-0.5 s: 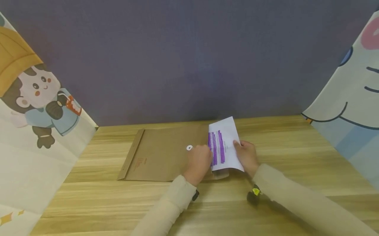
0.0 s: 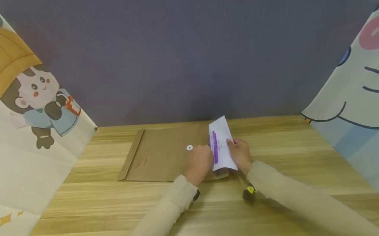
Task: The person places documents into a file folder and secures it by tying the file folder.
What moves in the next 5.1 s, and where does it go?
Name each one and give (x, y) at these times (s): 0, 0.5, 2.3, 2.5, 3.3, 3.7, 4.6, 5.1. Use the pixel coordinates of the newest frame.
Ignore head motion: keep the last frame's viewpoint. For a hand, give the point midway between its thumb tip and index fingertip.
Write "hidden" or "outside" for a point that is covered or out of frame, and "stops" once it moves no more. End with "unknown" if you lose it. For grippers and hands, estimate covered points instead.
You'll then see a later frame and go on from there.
brown string-tie file folder: (174, 153) (175, 153) (178, 155) (179, 156) (182, 157) (181, 157) (184, 160) (184, 160)
left hand: (210, 154) (211, 152) (214, 154) (214, 155) (225, 161) (216, 181) (217, 195) (215, 194)
right hand: (230, 141) (221, 140) unknown

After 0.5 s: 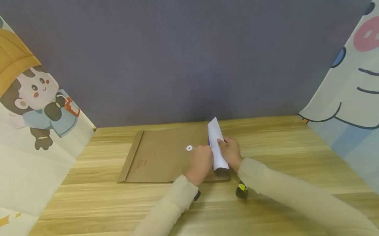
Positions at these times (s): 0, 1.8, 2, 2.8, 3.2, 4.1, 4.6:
brown string-tie file folder: (174, 155) (177, 158) (177, 158) (181, 159) (180, 159) (182, 162) (183, 162)
left hand: (209, 154) (212, 156) (213, 157) (223, 164) (214, 183) (215, 197) (213, 196)

